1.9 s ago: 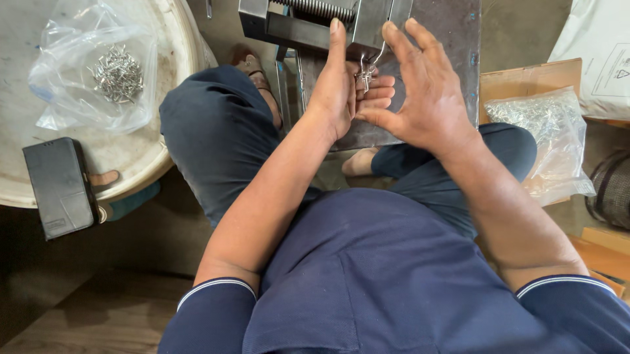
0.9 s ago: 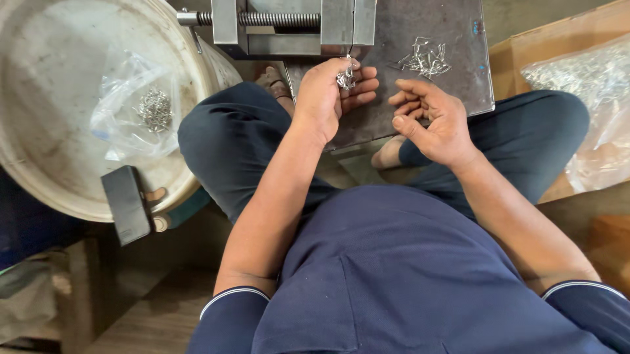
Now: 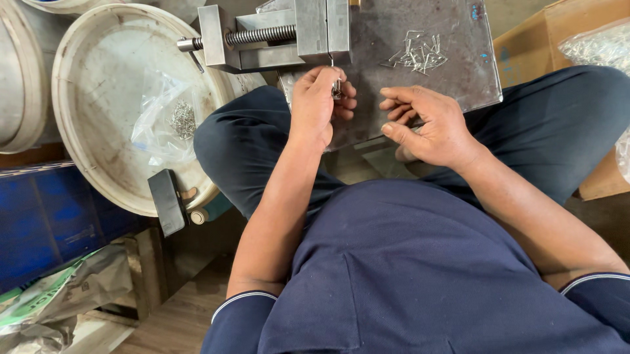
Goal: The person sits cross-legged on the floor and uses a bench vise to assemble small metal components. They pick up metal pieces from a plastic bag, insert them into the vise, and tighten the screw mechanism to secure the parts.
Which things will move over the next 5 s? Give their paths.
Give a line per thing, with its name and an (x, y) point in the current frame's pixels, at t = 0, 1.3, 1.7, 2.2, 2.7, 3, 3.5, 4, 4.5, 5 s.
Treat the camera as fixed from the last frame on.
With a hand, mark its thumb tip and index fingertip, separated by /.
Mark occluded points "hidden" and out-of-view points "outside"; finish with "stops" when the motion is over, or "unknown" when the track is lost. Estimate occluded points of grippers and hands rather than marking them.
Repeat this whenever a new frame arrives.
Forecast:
small bent metal pin: hidden hidden hidden hidden (397, 80) (384, 100) (350, 27) (351, 28) (355, 24) hidden
left hand: (336, 70)/(343, 80) (187, 110)/(186, 114) (179, 124)/(177, 122) (308, 116)/(308, 126) (369, 99)/(379, 91) (366, 102)/(372, 116) (364, 105)/(375, 101) (366, 105)/(377, 100) (359, 105)/(368, 99) (355, 104)/(368, 95)
right hand: (386, 126)/(385, 91) (408, 107)/(408, 85) (411, 118)/(407, 112) (396, 83)/(400, 72) (400, 79)/(402, 88) (379, 105)/(382, 101) (346, 34)/(349, 33) (346, 27)/(351, 25) (414, 14)/(432, 12) (403, 92)/(406, 71)

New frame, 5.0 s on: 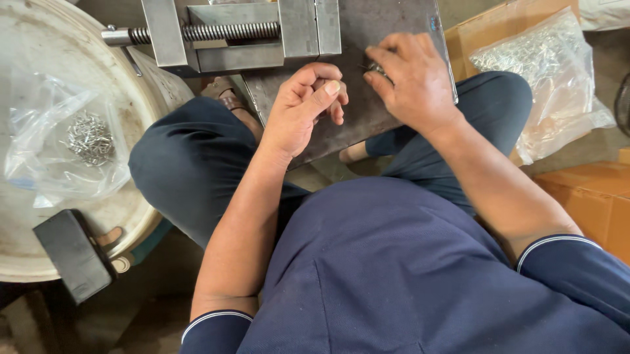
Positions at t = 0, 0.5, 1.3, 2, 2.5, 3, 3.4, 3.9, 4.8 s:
small bent metal pin: hidden (389, 53) (341, 1) outside hidden hidden hidden hidden hidden
left hand: (331, 86)/(339, 78) (358, 87)/(356, 78) (354, 91)/(355, 98) (344, 92)/(345, 94) (342, 94)/(342, 94) (349, 94)/(348, 92) (349, 98)/(345, 98) stops
right hand: (370, 77)/(374, 54) (388, 57)/(393, 42) (357, 2)/outside outside (400, 51)/(401, 43) (378, 69)/(387, 58) (381, 51)/(386, 48) (371, 59)/(375, 55) (388, 59)/(392, 52)

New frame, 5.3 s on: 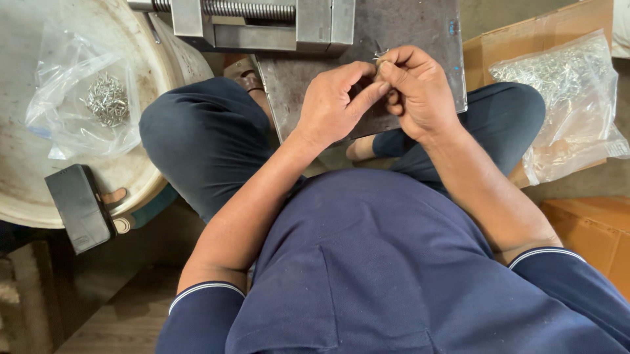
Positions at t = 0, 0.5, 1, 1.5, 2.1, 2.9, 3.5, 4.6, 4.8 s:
small bent metal pin: (378, 60) (371, 49) outside hidden hidden hidden hidden hidden hidden
small bent metal pin: hidden hidden hidden hidden (392, 67) (368, 77) (378, 51) hidden hidden
left hand: (384, 87)/(377, 75) (365, 76)/(361, 74) (351, 74)/(348, 76) (344, 72)/(344, 73) (346, 73)/(343, 77) (369, 90)/(368, 75) (364, 91)/(365, 95) (361, 90)/(362, 86) (366, 92)/(364, 89)
right hand: (388, 65)/(390, 64) (383, 45)/(385, 39) outside (366, 4)/(378, 10) (402, 75)/(399, 71) (379, 72)/(376, 77) (383, 49)/(387, 49) (407, 43)/(406, 40) (398, 62)/(400, 55)

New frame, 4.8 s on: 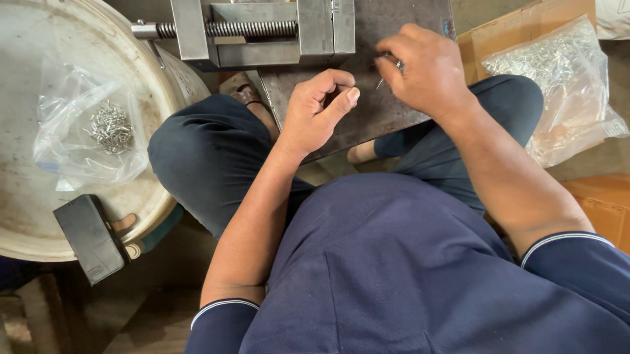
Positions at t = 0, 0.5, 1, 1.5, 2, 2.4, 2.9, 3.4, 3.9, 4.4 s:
small bent metal pin: hidden hidden (359, 88) (344, 75) (339, 20) (334, 6) outside hidden hidden hidden
left hand: (356, 93)/(354, 91) (372, 104)/(358, 95) (361, 99)/(355, 100) (346, 84)/(354, 83) (353, 90)/(352, 83) (355, 91)/(352, 82) (356, 93)/(354, 82) (356, 90)/(352, 77) (349, 83)/(347, 76) (359, 91)/(353, 78)
right hand: (384, 62)/(385, 55) (368, 70)/(368, 69) (368, 88)/(367, 82) (351, 73)/(352, 66) (349, 19)/(355, 17) (344, 5)/(346, 5) outside (360, 8)/outside (405, 57)/(406, 49) (391, 48)/(391, 49)

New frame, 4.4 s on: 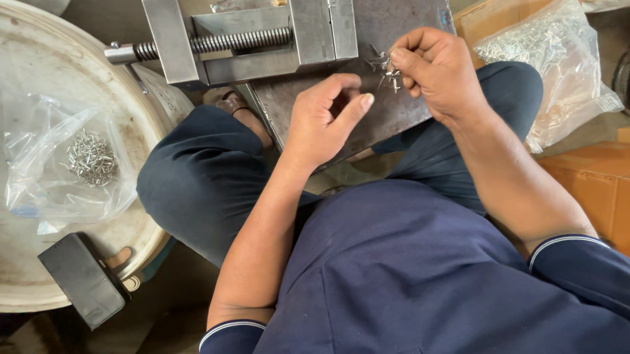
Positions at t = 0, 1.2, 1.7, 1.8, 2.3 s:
small bent metal pin: (389, 55) (368, 90) (340, 12) (337, 13) hidden
left hand: (369, 101)/(361, 87) (365, 98)/(364, 93) (368, 105)/(366, 99) (371, 108)/(369, 103) (358, 103)/(364, 108)
right hand: (395, 52)/(395, 52) (372, 89)/(376, 83) (352, 13)/(356, 12) (348, 10)/(350, 9) (369, 88)/(363, 70)

